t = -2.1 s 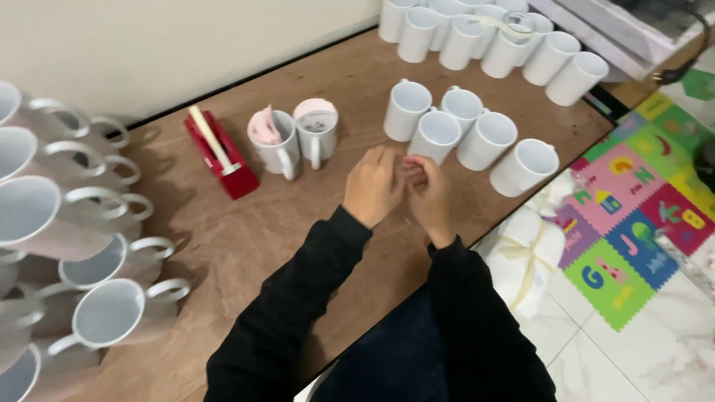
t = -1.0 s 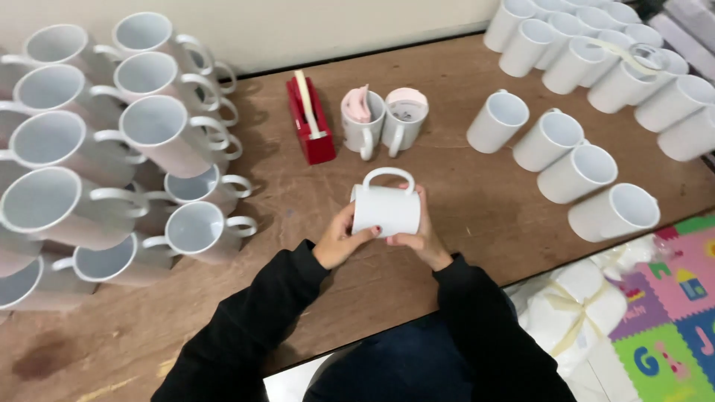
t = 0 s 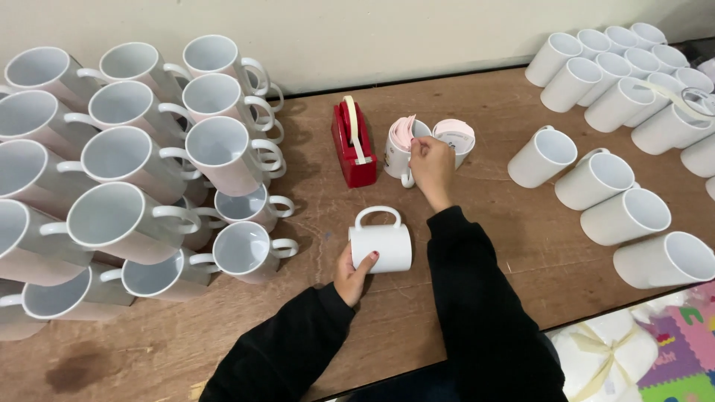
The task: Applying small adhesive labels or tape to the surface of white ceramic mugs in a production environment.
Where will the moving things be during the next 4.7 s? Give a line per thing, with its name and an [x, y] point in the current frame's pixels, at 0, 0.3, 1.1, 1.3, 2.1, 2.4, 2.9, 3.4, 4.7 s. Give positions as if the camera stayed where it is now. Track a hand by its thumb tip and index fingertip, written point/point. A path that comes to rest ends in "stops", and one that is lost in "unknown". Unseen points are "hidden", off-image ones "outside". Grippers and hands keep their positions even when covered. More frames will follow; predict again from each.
pink transfer paper label: hidden [413, 129] [384, 248] stops
small piece of tape: hidden hidden hidden hidden hidden hidden hidden [360, 155] [405, 221]
left hand: [376, 250]/[374, 244] [376, 252]/[373, 245] [372, 250]/[373, 233] [369, 249]/[373, 232] [390, 265]/[382, 230] [390, 265]/[382, 231] stops
right hand: [413, 141]/[409, 145] [420, 137]/[420, 135] [366, 229]/[370, 218] [399, 248]/[403, 228] [401, 263]/[405, 228] [415, 245]/[411, 222] [420, 224]/[416, 201] [365, 161]/[363, 160] [405, 224]/[407, 221]

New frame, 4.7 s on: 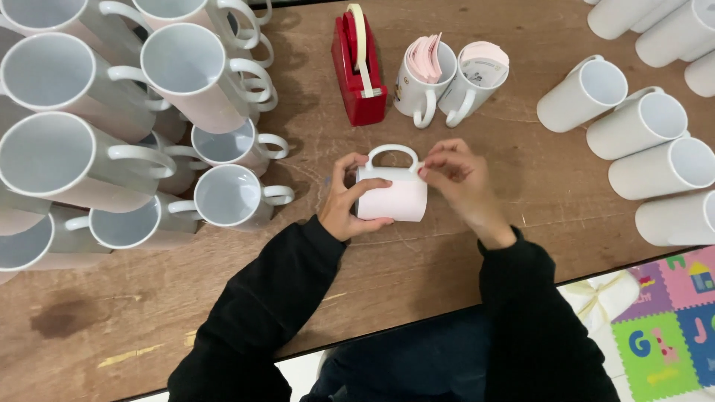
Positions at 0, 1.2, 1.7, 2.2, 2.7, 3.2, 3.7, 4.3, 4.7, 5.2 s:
white ceramic mug: [392, 193] [391, 194] [394, 178] [391, 173] [386, 172] [389, 173] [391, 174] [389, 174] [389, 175] [391, 191]
pink transfer paper label: [392, 200] [385, 201] [394, 175] [392, 169] [388, 169] [390, 169] [392, 170] [390, 170] [388, 172] [391, 196]
small piece of tape: hidden hidden hidden hidden [365, 85] [384, 134] [405, 190] [395, 190] hidden hidden
left hand: [393, 221]/[388, 184] [395, 222]/[390, 181] [393, 196]/[351, 159] [383, 189]/[378, 193] [383, 190]/[374, 197] [383, 191]/[375, 197] [384, 190]/[379, 194] [383, 190]/[379, 193] [383, 192]/[379, 195] [380, 233]/[383, 209]
right hand: [419, 173]/[422, 168] [400, 191]/[396, 170] [410, 200]/[416, 155] [403, 141]/[411, 99] [365, 86]/[366, 83] [390, 114]/[389, 117] [404, 198]/[411, 181] [394, 180]/[422, 186] [390, 197]/[397, 171] [409, 221]/[419, 167]

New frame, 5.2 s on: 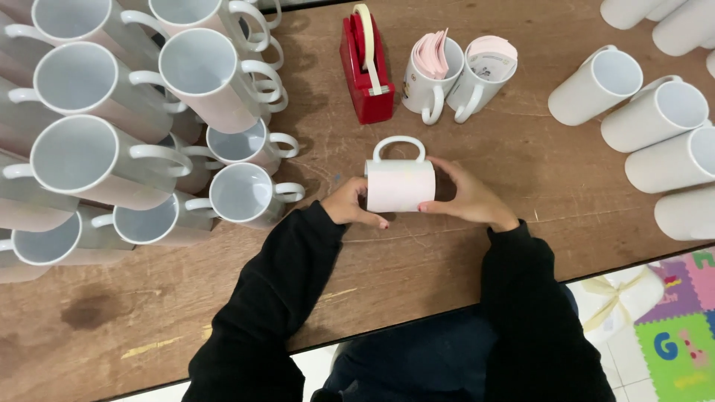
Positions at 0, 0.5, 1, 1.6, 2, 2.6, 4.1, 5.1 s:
pink transfer paper label: hidden hidden [500, 52] [519, 40] [399, 158] [406, 171] [400, 173] [393, 174]
left hand: [390, 227]/[392, 204] [399, 187]/[400, 182] [396, 184]/[395, 183] [396, 185]/[395, 181] [380, 176]/[391, 181] [402, 180]/[381, 138] [404, 187]/[395, 154] [399, 189]/[392, 155]
right hand: [418, 214]/[428, 162] [447, 179]/[433, 174] [499, 61]/[512, 48] [537, 50]/[540, 49] [380, 198]/[383, 185] [423, 182]/[425, 154] [377, 85]/[378, 82] [386, 102]/[398, 96]

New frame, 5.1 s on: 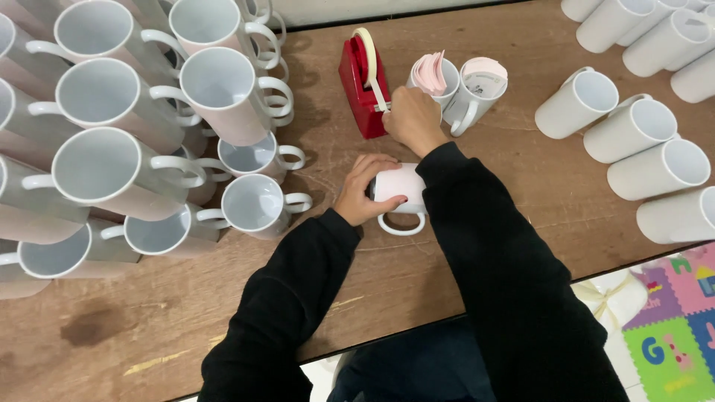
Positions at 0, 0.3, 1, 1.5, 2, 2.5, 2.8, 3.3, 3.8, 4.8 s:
small piece of tape: [384, 108] [401, 119] [448, 151] [412, 160] hidden hidden hidden hidden hidden hidden
small piece of tape: hidden hidden hidden hidden hidden hidden hidden [379, 99] [386, 113] [418, 197]
right hand: [389, 117]/[400, 112] [397, 130]/[406, 119] [452, 158]/[450, 149] [413, 164]/[412, 162] [422, 149]/[409, 164] [432, 192]/[434, 160] [435, 205]/[432, 156] [382, 103]/[381, 102] [389, 115]/[388, 117] [421, 194]/[433, 186]

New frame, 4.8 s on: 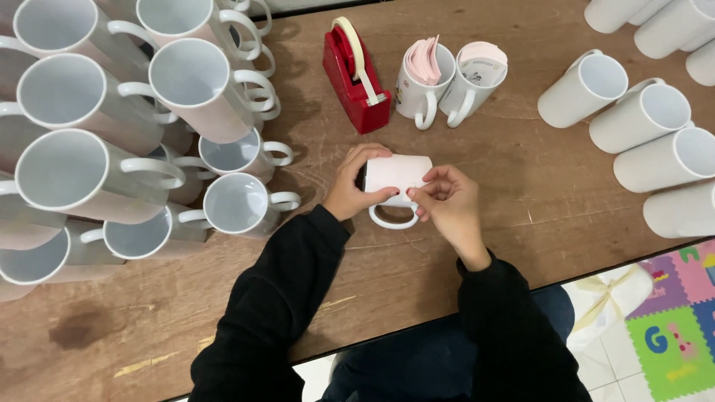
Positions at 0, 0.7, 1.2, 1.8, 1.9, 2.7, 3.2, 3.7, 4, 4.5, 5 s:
white ceramic mug: [398, 181] [397, 181] [398, 182] [367, 184] [335, 178] [222, 152] [214, 137] stops
white ceramic mug: [582, 90] [582, 90] [582, 90] [582, 90] [582, 90] [582, 90] [582, 90] [582, 90] [592, 75] [581, 94] [436, 173]
pink transfer paper label: [398, 174] [397, 175] [399, 181] [364, 227] [327, 229] [206, 198] hidden hidden hidden hidden hidden
left hand: [400, 190]/[390, 154] [399, 191]/[390, 155] [400, 193]/[391, 157] [330, 180]/[313, 145] [276, 193]/[251, 145] [195, 208]/[130, 184] [342, 234]/[319, 204] [566, 136]/[593, 119] [620, 96]/[609, 84] [598, 112]/[587, 98] [433, 176]/[432, 181]
right hand: [410, 192]/[423, 183] [405, 181]/[412, 166] [410, 221]/[456, 150] [415, 194]/[410, 211] [389, 178]/[388, 207] [253, 134]/[268, 168] [363, 152]/[356, 139] [566, 134]/[580, 127] [572, 106]/[605, 103] [587, 111]/[628, 99] [440, 205]/[464, 156]

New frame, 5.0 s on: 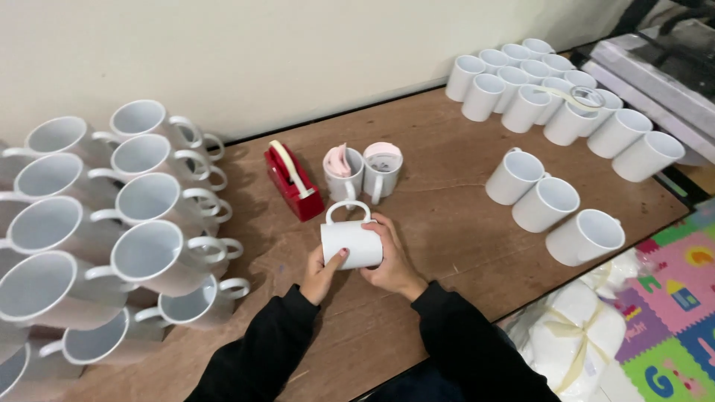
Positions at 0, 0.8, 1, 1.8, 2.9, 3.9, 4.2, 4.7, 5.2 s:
white ceramic mug: [352, 243] [331, 259] [331, 258] [329, 256] [327, 254] [330, 257] [331, 257] [331, 258] [322, 258]
pink transfer paper label: hidden hidden [337, 160] [361, 239] [326, 256] [330, 260] [330, 260] [327, 261] [321, 263]
left hand: [346, 246]/[349, 250] [320, 258]/[320, 267] [321, 256]/[321, 267] [294, 240]/[316, 237] [333, 268]/[319, 240] [333, 275]/[320, 242] stops
right hand: [361, 269]/[365, 226] [342, 177]/[352, 167] [345, 168]/[345, 171] [358, 207]/[357, 201] [336, 262]/[337, 238] [355, 249]/[350, 236] [358, 249]/[355, 241] [356, 249]/[349, 235] [302, 193]/[305, 191]

